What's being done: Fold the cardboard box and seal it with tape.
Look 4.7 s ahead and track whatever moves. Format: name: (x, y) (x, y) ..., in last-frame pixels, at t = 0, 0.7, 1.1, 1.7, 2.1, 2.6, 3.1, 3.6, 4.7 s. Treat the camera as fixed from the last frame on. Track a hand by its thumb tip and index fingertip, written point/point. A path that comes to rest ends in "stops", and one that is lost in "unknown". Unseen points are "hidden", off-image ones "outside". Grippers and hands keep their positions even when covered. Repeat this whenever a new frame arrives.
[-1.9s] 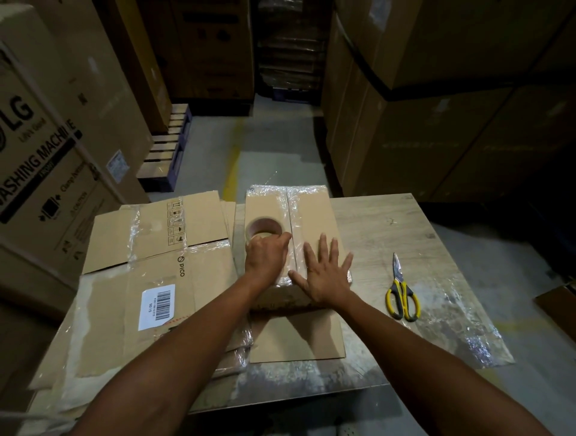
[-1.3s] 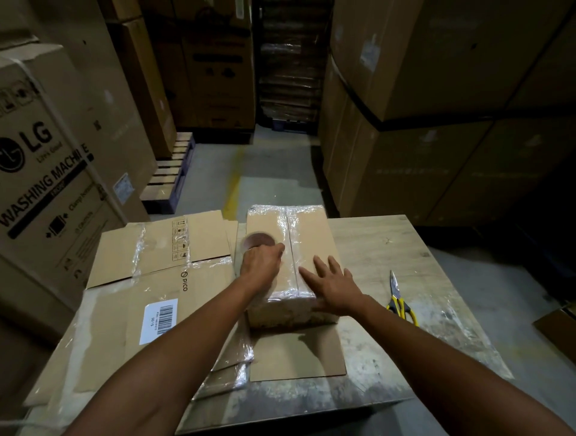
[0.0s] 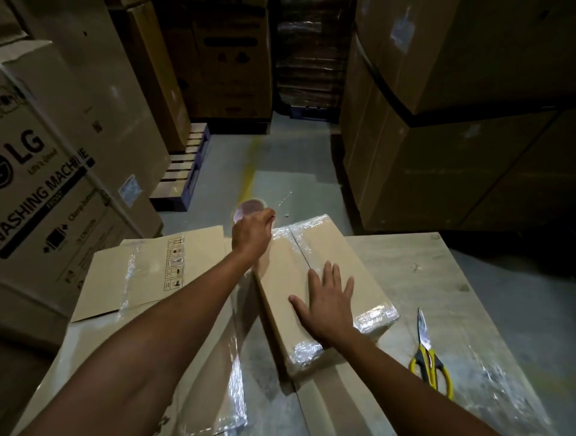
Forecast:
taped cardboard box: (320, 286) (324, 285) (317, 302) (326, 307) (336, 303) (341, 302) (346, 305) stops
roll of clear tape: (250, 214) (243, 229) (220, 269) (214, 306) (231, 301) (252, 296) (280, 264) (269, 267) (276, 261)
flat cardboard sheet: (342, 400) (372, 387) (393, 378) (412, 367) (233, 308) stops
left hand: (269, 217)/(274, 216) (258, 228)/(264, 228) (241, 260)/(246, 262) (242, 287)/(250, 292) (252, 293)/(260, 294) (251, 276)/(257, 276) (281, 240)/(282, 238) (275, 240)/(274, 238) (275, 243)/(283, 241)
right hand: (292, 293)/(311, 270) (308, 294)/(318, 267) (320, 313)/(330, 290) (338, 316)/(341, 292) (350, 308)/(351, 290) (307, 305)/(317, 293) (259, 277)/(279, 276) (254, 263)/(280, 252) (253, 256)/(267, 261)

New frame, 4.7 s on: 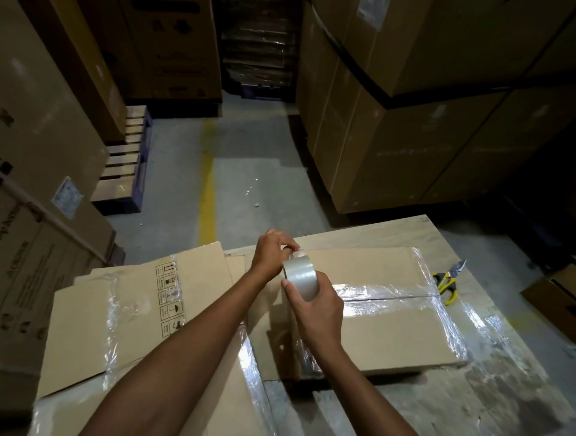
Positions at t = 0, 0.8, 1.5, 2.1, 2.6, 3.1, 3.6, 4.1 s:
roll of clear tape: (301, 276) (301, 281) (312, 327) (308, 394) (299, 400) (298, 402) (308, 407) (325, 407)
left hand: (287, 252)/(297, 249) (299, 251)/(296, 256) (298, 252)/(299, 248) (301, 253)/(300, 248) (294, 254)/(298, 259) (318, 300)/(294, 271) (315, 312)/(292, 286) (312, 315)/(294, 286)
right hand: (286, 279)/(299, 281) (283, 310)/(303, 298) (290, 337)/(324, 313) (293, 390)/(322, 353) (286, 395)/(311, 358) (308, 397)/(310, 358) (314, 394)/(315, 367) (338, 360)/(349, 331)

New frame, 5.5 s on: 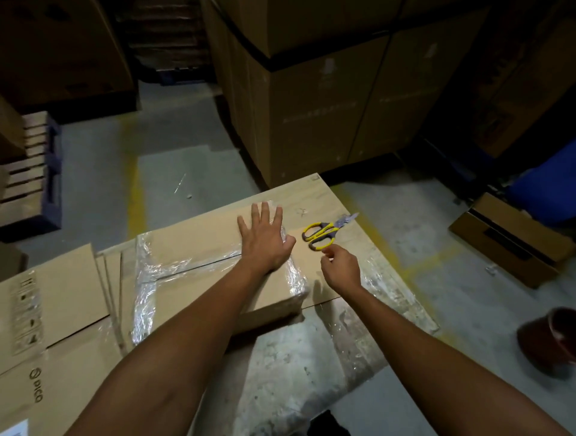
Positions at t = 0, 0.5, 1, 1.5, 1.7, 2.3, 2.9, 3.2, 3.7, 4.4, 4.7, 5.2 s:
roll of clear tape: (170, 382) (170, 382) (170, 382) (170, 382) (170, 382) (170, 382) (196, 376) (194, 387) (199, 401) (195, 399) (197, 403) (199, 396)
yellow-handled scissors: (328, 231) (327, 223) (324, 235) (325, 243) (309, 218) (211, 279) (165, 314) (163, 318) (162, 319) (164, 319) (235, 322) (249, 309)
left hand: (291, 235)/(278, 205) (287, 225)/(275, 200) (291, 214)/(277, 194) (266, 236)/(253, 219) (232, 254)/(218, 237) (179, 305)/(149, 290) (173, 341)/(168, 335) (179, 355)/(170, 341) (189, 374)/(184, 383) (188, 375)/(189, 373) (185, 377)/(188, 376) (185, 375)/(190, 369)
right hand: (326, 259)/(324, 252) (310, 242)/(312, 225) (326, 262)/(330, 258) (326, 260)/(334, 266) (310, 242)/(313, 238) (236, 299)/(233, 281) (181, 325)/(196, 311) (176, 332)/(193, 310) (174, 332)/(192, 311) (193, 326)/(201, 316) (255, 327)/(250, 323) (272, 321)/(269, 312)

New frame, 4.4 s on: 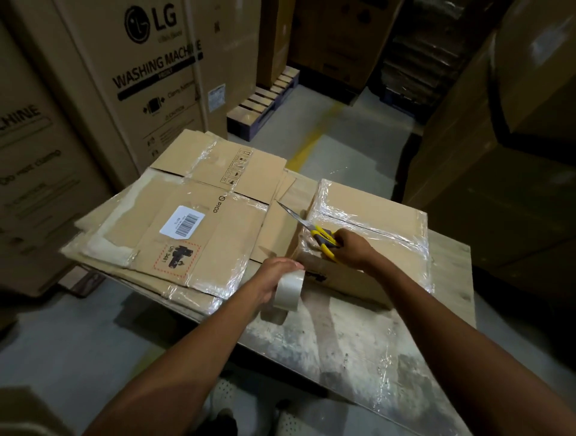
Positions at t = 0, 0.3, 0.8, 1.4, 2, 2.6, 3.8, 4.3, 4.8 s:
roll of clear tape: (288, 289) (291, 296) (297, 300) (300, 304) (300, 302) (308, 249) (431, 227) (398, 197) (282, 199)
yellow-handled scissors: (313, 230) (349, 271) (364, 272) (338, 264) (338, 263) (381, 229) (442, 313) stops
left hand: (299, 271)/(302, 270) (299, 270)/(302, 271) (299, 269)/(302, 270) (306, 272)/(305, 271) (306, 273)/(305, 272) (285, 220)/(292, 216) (405, 250)/(406, 247) (381, 201)/(383, 198) (277, 192)/(280, 191)
right hand: (326, 249)/(335, 249) (366, 285)/(358, 282) (382, 292)/(376, 288) (360, 276)/(357, 281) (360, 272)/(353, 278) (380, 237)/(371, 245) (441, 318)/(445, 332) (428, 257)/(423, 256) (292, 237)/(295, 234)

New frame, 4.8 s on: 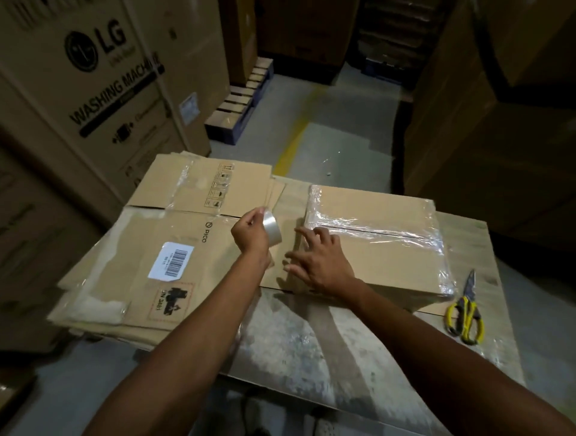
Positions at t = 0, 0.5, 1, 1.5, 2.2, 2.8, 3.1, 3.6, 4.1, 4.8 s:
roll of clear tape: (267, 228) (280, 226) (298, 201) (389, 218) (440, 221) (435, 246) (435, 247) (434, 248) (446, 249) (429, 315)
left hand: (263, 212)/(267, 210) (274, 213)/(277, 209) (294, 187)/(298, 184) (397, 199)/(396, 199) (452, 194)/(453, 198) (434, 196)/(427, 200) (429, 198)/(417, 204) (438, 189)/(439, 193) (443, 204)/(425, 212) (439, 201)/(429, 208)
right hand: (288, 262)/(292, 255) (290, 256)/(302, 226) (306, 235)/(312, 223) (386, 266)/(429, 252) (435, 231)/(456, 225) (462, 220)/(462, 218) (465, 221)/(460, 221) (461, 220)/(458, 220) (466, 237)/(483, 224) (448, 294)/(465, 256)

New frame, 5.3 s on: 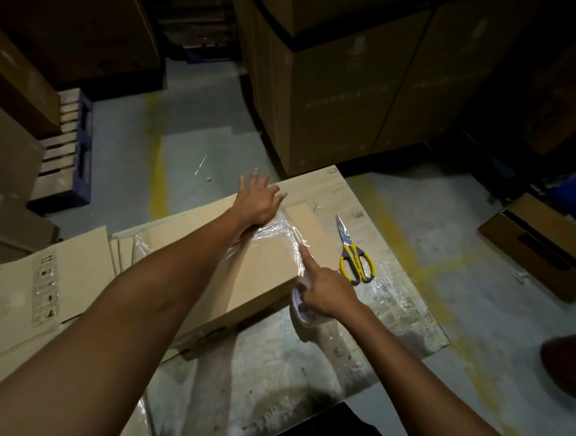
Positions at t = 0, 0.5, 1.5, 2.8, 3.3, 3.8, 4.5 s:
yellow-handled scissors: (352, 252) (352, 252) (349, 247) (301, 251) (300, 247) (390, 264) (365, 276)
left hand: (283, 193)/(277, 193) (304, 238)/(298, 244) (298, 237)/(294, 226) (319, 293)/(302, 294) (317, 303)/(320, 298) (326, 299)/(325, 295) (324, 299)/(324, 297)
right hand: (303, 290)/(302, 239) (302, 298)/(305, 241) (349, 269)/(349, 268) (307, 275)/(324, 275) (309, 275)/(321, 267) (410, 281)/(413, 279) (387, 305)/(383, 286)

